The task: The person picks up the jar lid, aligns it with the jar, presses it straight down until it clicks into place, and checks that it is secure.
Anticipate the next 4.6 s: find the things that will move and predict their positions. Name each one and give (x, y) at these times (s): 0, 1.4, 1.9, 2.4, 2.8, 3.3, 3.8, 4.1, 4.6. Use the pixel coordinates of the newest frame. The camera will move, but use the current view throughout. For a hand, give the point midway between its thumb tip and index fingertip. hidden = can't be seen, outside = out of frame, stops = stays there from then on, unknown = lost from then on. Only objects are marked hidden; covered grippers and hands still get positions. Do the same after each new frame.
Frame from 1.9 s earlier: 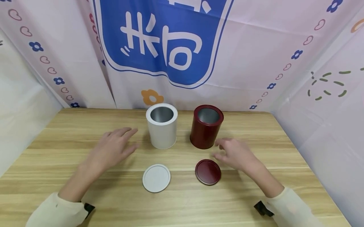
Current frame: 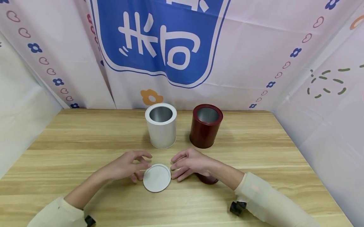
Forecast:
white round lid: (157, 178) (159, 172) (161, 167) (163, 163) (163, 159) (162, 154) (161, 147) (162, 144) (162, 138)
left hand: (147, 162) (147, 158) (149, 157) (151, 157) (151, 152) (150, 147) (148, 141) (148, 139) (148, 131)
right hand: (167, 164) (170, 159) (172, 155) (172, 153) (169, 150) (167, 146) (166, 140) (167, 136) (167, 131)

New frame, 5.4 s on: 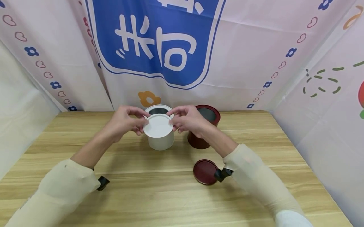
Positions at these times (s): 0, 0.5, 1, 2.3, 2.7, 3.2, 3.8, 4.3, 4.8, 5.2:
white round lid: (158, 125) (156, 119) (156, 115) stops
left hand: (145, 120) (143, 113) (144, 111) (145, 111) (147, 110) (149, 116) (148, 113) (164, 122) (178, 139) (184, 151)
right hand: (163, 119) (161, 113) (160, 110) (162, 111) (162, 110) (160, 114) (159, 113) (172, 119) (187, 137) (191, 152)

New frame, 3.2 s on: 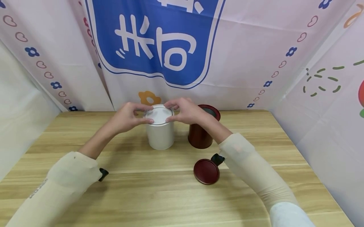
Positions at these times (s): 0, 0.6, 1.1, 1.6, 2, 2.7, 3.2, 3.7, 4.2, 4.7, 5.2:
left hand: (149, 116) (148, 113) (164, 122) (178, 139) (184, 150) (189, 159) (189, 159) (189, 160) (190, 160) (189, 160) (188, 157)
right hand: (160, 114) (159, 113) (172, 119) (187, 136) (192, 152) (206, 156) stops

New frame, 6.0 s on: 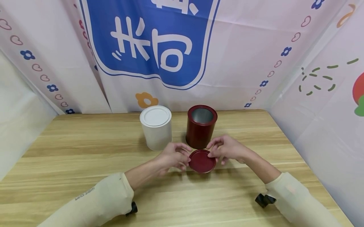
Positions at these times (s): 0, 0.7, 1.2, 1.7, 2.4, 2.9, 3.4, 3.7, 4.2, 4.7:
dark red round lid: (202, 161) (204, 152) (203, 142) (203, 133) (202, 121) (203, 115) stops
left hand: (186, 156) (190, 146) (189, 135) (190, 125) (189, 114) (189, 109) stops
right hand: (203, 153) (206, 144) (206, 135) (207, 126) (205, 115) (205, 109) stops

